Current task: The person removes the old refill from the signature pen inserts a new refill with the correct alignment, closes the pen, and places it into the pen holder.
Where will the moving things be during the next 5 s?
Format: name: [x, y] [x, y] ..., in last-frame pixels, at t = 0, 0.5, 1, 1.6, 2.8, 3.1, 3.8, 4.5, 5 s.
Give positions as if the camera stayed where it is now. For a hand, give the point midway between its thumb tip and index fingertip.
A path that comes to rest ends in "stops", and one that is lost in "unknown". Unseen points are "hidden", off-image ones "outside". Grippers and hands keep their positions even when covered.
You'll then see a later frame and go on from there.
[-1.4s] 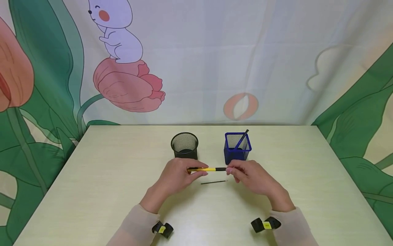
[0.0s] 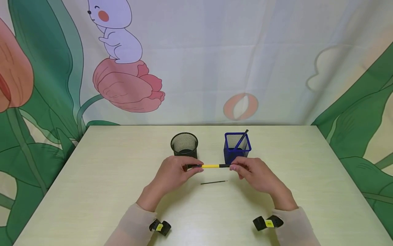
yellow and black pen: [212, 166] [213, 165] [213, 164] [212, 164] [211, 162] [211, 160] [211, 157] [211, 155] [217, 155]
left hand: [198, 163] [196, 162] [195, 161] [195, 161] [193, 159] [193, 157] [194, 150] [201, 147] [210, 146]
right hand: [223, 165] [225, 163] [223, 162] [223, 162] [221, 159] [218, 158] [216, 157] [211, 160] [210, 160]

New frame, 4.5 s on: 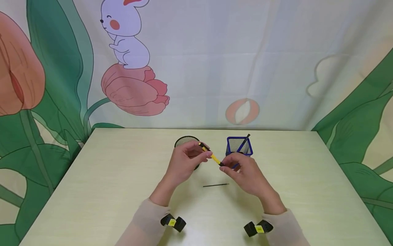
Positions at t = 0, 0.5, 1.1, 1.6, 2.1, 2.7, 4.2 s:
yellow and black pen: [214, 158] [220, 158] [225, 154] [231, 147] [234, 139] [237, 139] [237, 144]
left hand: [204, 149] [213, 149] [220, 149] [224, 142] [227, 135] [227, 130] [228, 134]
right hand: [214, 163] [213, 163] [217, 157] [222, 148] [227, 139] [229, 139] [229, 143]

